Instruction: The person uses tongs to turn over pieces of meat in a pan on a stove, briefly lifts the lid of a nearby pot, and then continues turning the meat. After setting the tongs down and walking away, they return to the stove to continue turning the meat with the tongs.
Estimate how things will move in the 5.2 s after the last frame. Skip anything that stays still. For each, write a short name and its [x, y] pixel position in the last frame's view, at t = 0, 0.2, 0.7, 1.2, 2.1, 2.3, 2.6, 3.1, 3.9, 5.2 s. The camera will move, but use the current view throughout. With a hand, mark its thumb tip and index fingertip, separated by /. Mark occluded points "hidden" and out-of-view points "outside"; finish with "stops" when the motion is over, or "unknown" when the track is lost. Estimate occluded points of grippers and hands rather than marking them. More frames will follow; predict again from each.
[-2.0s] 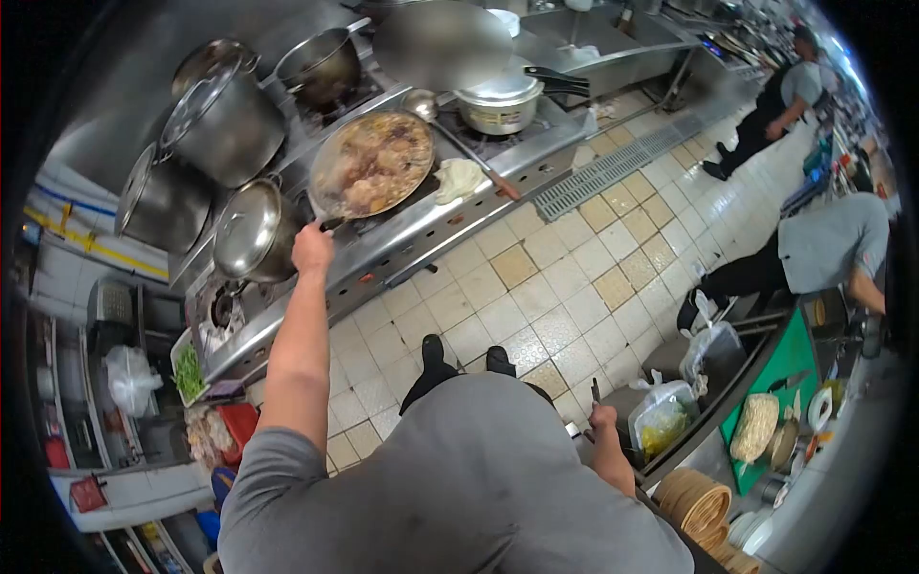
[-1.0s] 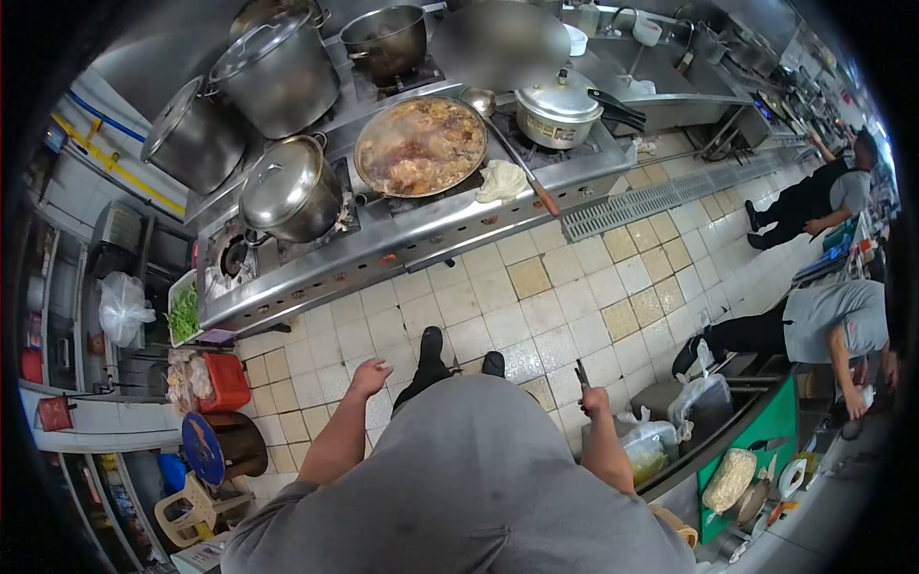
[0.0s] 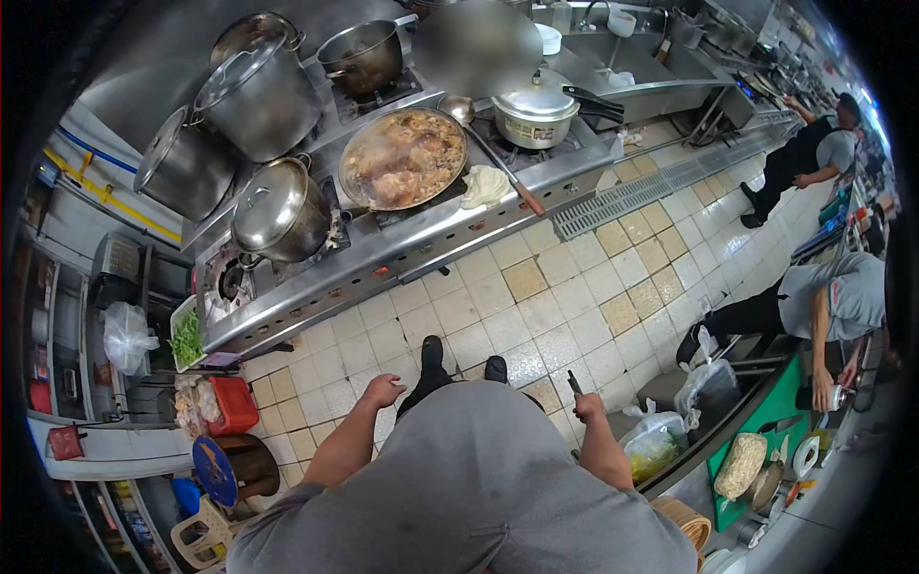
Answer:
metal tongs: [574, 385] [571, 381] [575, 387] [574, 379] [574, 360] [563, 322] [530, 245] [451, 150] [424, 143] [428, 146]
left hand: [406, 385]/[399, 377] [409, 380]/[402, 371] [403, 391]/[395, 384] [408, 383]/[401, 374] [374, 289]/[371, 272] [349, 239]/[334, 219] [356, 216]/[346, 195] [354, 215]/[343, 202] stops
right hand: [575, 390]/[575, 402] [570, 387]/[572, 398] [573, 393]/[575, 404] [572, 383]/[575, 397] [563, 370]/[570, 380] [554, 331]/[561, 345] [527, 264]/[530, 269] [466, 155]/[473, 155] [434, 145]/[445, 149] [438, 148]/[448, 150]

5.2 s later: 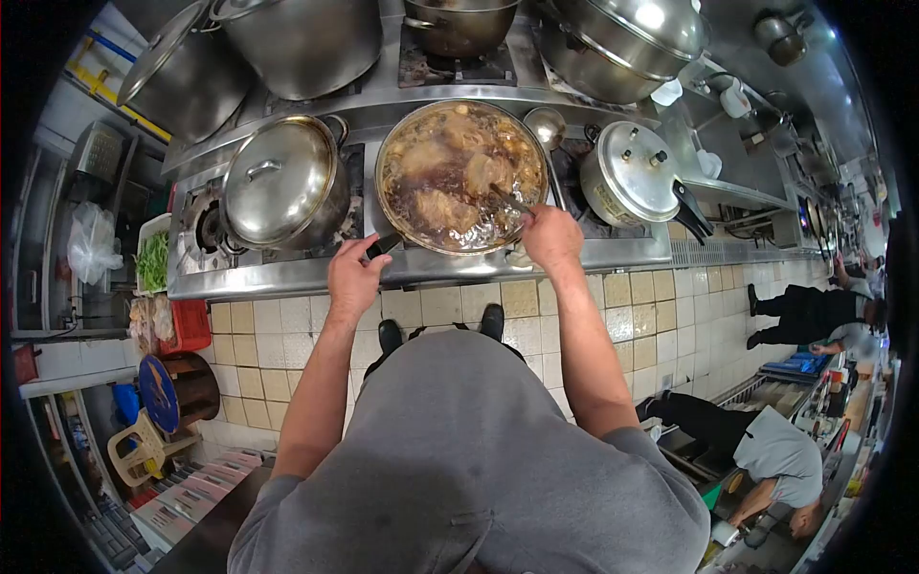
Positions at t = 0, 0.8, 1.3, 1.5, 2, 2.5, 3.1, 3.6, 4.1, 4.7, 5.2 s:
metal tongs: [511, 201] [505, 206] [512, 180] [506, 175] [501, 187] [519, 178] [526, 190] [507, 186] [498, 184] [501, 181] [510, 182]
right hand: [524, 214]/[532, 217] [519, 217]/[525, 222] [528, 192]/[534, 197] [519, 186]/[527, 192] [515, 207]/[524, 204] [527, 196]/[538, 198] [540, 202]/[542, 200] [523, 200]/[532, 197] [508, 202]/[515, 206] [515, 191]/[518, 187] [525, 194]/[522, 198]

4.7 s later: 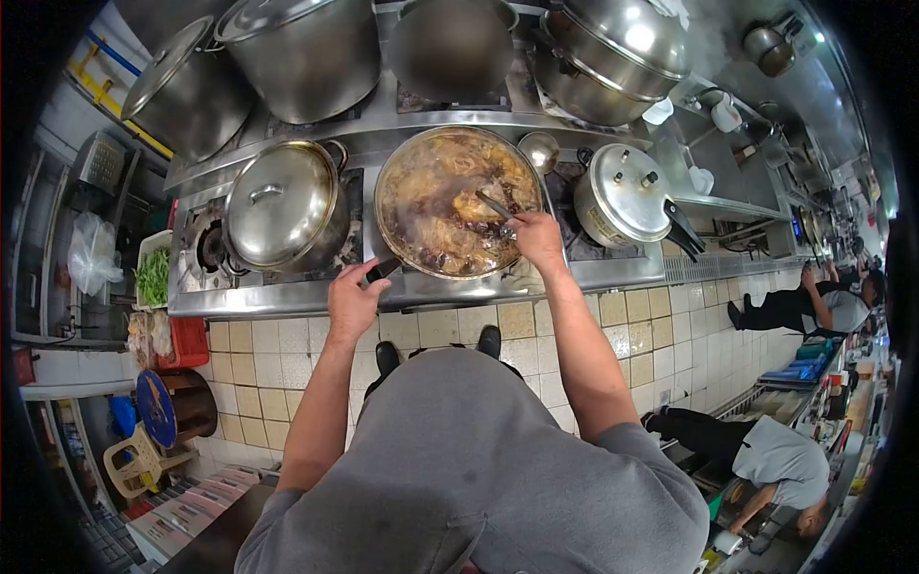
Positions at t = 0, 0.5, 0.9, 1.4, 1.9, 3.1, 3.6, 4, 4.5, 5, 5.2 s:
metal tongs: [497, 207] [505, 208] [519, 198] [470, 204] [470, 206] [517, 217] [530, 219] [489, 192] [505, 193] [479, 185] [489, 187]
right hand: [510, 216]/[513, 212] [519, 219]/[517, 223] [525, 217]/[533, 215] [493, 219]/[492, 221] [492, 226]/[492, 227] [531, 227]/[534, 231] [536, 229]/[544, 235] [504, 210]/[510, 212] [517, 202]/[524, 204] [496, 199]/[501, 197] [501, 198]/[511, 196]

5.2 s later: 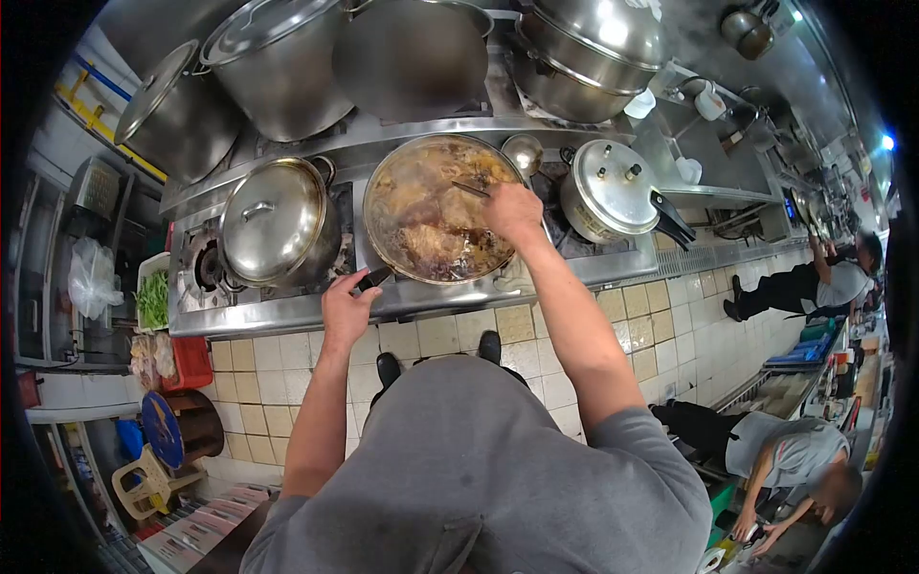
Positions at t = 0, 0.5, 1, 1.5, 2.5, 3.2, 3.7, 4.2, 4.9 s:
metal tongs: [472, 191] [516, 201] [511, 211] [508, 203] [473, 216] [506, 226] [529, 281] [554, 462] [561, 412]
right hand: [485, 201]/[495, 199] [532, 212]/[538, 214] [531, 225]/[535, 227] [523, 218]/[527, 219] [484, 237]/[493, 234] [524, 247]/[529, 234] [528, 310]/[536, 300] [550, 466]/[549, 470] [562, 415]/[565, 426]

